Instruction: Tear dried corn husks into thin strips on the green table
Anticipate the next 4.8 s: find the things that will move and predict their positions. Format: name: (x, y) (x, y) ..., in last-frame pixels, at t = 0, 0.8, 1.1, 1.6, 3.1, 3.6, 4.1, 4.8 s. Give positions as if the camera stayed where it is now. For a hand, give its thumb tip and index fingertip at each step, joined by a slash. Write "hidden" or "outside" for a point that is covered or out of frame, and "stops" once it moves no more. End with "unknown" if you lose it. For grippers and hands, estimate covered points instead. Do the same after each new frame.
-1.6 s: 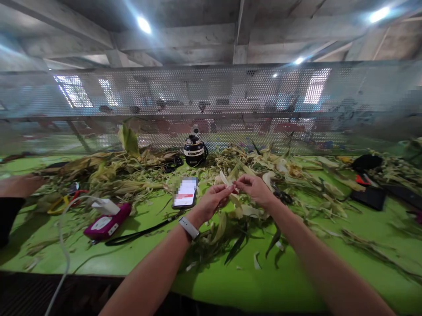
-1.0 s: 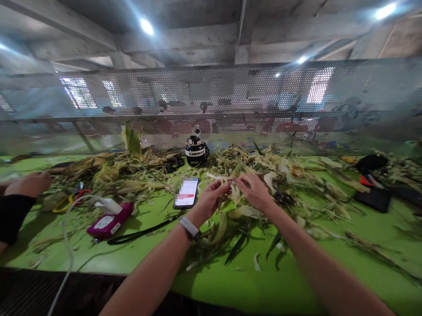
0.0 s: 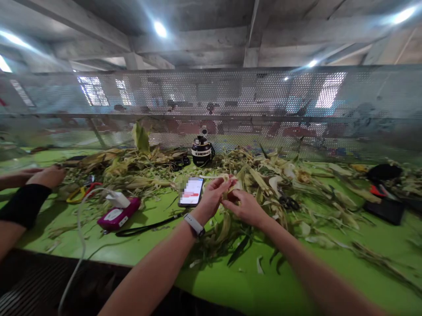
pale dried corn husk: (226, 178) (223, 180) (223, 182) (229, 183) (230, 187) (231, 189) (230, 204) (243, 190)
left hand: (233, 182)/(230, 180) (234, 186)/(235, 185) (234, 186)/(235, 183) (226, 181)/(226, 180) (235, 189)/(232, 190) (238, 193)/(233, 193) (244, 211)/(243, 205) (250, 205)/(251, 209)
right hand: (225, 201)/(227, 203) (232, 192)/(235, 197) (231, 192)/(232, 195) (235, 195)/(240, 200) unknown

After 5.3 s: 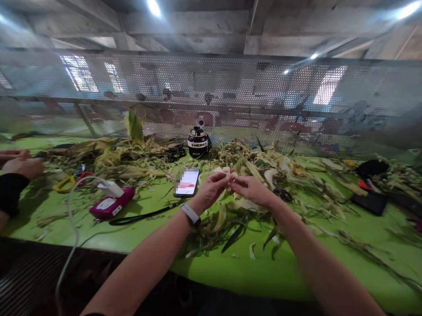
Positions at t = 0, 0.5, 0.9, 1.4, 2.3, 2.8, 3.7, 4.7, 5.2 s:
pale dried corn husk: (228, 174) (227, 178) (231, 177) (231, 177) (228, 179) (229, 183) (224, 177) (223, 174) (227, 183)
left hand: (232, 179)/(231, 177) (230, 180)/(226, 182) (232, 179)/(233, 181) (238, 190)/(240, 186) (240, 183)/(237, 183) (240, 184)/(235, 186) (233, 175)/(229, 178) (231, 176)/(231, 175) (232, 179)/(230, 178)
right hand: (228, 184)/(229, 191) (232, 184)/(237, 195) (236, 172)/(231, 184) (235, 174)/(235, 181) (239, 171)/(240, 177) (240, 171)/(242, 179) (231, 182)/(232, 181) (232, 178)/(236, 185) (234, 179)/(234, 184)

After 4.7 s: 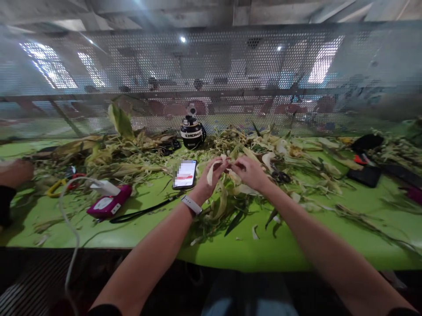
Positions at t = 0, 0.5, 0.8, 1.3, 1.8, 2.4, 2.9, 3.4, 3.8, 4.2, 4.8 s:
pale dried corn husk: (221, 162) (226, 170) (229, 163) (226, 169) (225, 163) (225, 161) (223, 162) (228, 162) stops
left hand: (229, 164)/(229, 162) (231, 166)/(228, 165) (233, 165)/(236, 170) (240, 176)/(239, 175) (229, 163)/(228, 163) (227, 163)/(222, 163) (219, 158)/(216, 161) (230, 163)/(229, 164) (233, 169)/(232, 166) (233, 166)/(231, 165) (233, 167)/(228, 168)
right hand: (230, 166)/(235, 172) (232, 166)/(233, 171) (231, 160)/(231, 166) (234, 161)/(236, 167) (233, 164)/(235, 170) (224, 173)/(226, 179) (224, 177)/(227, 183) (234, 161)/(234, 164) (235, 161)/(236, 165) stops

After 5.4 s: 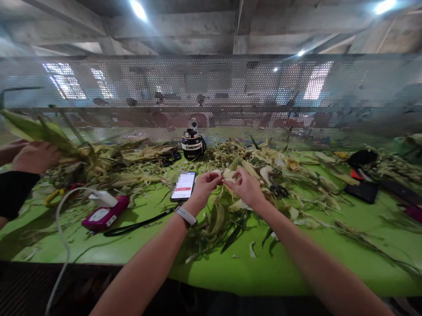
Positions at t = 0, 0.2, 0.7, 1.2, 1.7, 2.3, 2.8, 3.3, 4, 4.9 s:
right hand: (225, 181)/(232, 178) (225, 183)/(228, 187) (228, 177)/(229, 179) (231, 176)/(231, 179) (230, 175)/(231, 179) (230, 178)/(231, 181) (231, 175)/(233, 181) (223, 187)/(225, 190) (225, 182)/(225, 184) (231, 174)/(231, 176)

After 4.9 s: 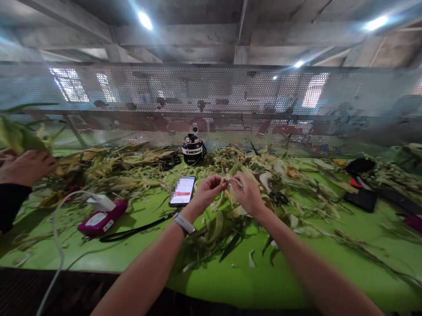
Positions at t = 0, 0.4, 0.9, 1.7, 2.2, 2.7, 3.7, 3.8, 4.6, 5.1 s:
pale dried corn husk: (228, 183) (224, 182) (227, 185) (225, 183) (227, 183) (229, 183) (234, 193) (235, 195) (238, 190) (226, 183)
left hand: (228, 185)/(225, 184) (219, 177)/(214, 180) (225, 184)/(222, 186) (228, 186)/(222, 182) (232, 191)/(225, 189) (229, 191)/(227, 191) (236, 198)/(232, 202) (239, 203)/(234, 207) (241, 203)/(238, 205) (227, 183)/(224, 187)
right hand: (231, 180)/(231, 182) (232, 178)/(239, 171) (230, 182)/(230, 175) (226, 185)/(228, 178) (227, 185)/(230, 179) (226, 187)/(232, 183) (230, 180)/(232, 182) (231, 178)/(233, 180) (233, 175)/(236, 174) (230, 180)/(235, 188)

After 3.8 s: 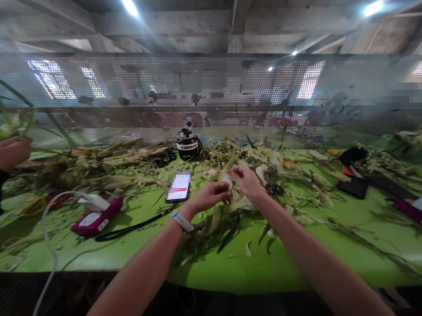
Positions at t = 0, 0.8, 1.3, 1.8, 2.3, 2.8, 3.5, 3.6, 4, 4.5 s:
pale dried corn husk: (231, 189) (234, 183) (222, 177) (221, 176) (220, 175) (220, 176) (221, 175) (221, 175) (220, 177) (219, 180)
left hand: (236, 196)/(231, 200) (237, 196)/(234, 198) (223, 177)/(220, 181) (227, 180)/(222, 185) (222, 175)/(219, 177) (218, 173)/(217, 174) (223, 175)/(225, 174) (223, 175)/(224, 174) (221, 173)/(223, 174) (220, 173)/(219, 173)
right hand: (227, 171)/(229, 174) (229, 169)/(232, 168) (226, 174)/(231, 181) (232, 168)/(234, 172) (226, 174)/(228, 182) (233, 170)/(233, 169) (215, 187)/(218, 191) (214, 188)/(219, 192) (213, 191)/(220, 196) (211, 202)/(220, 205)

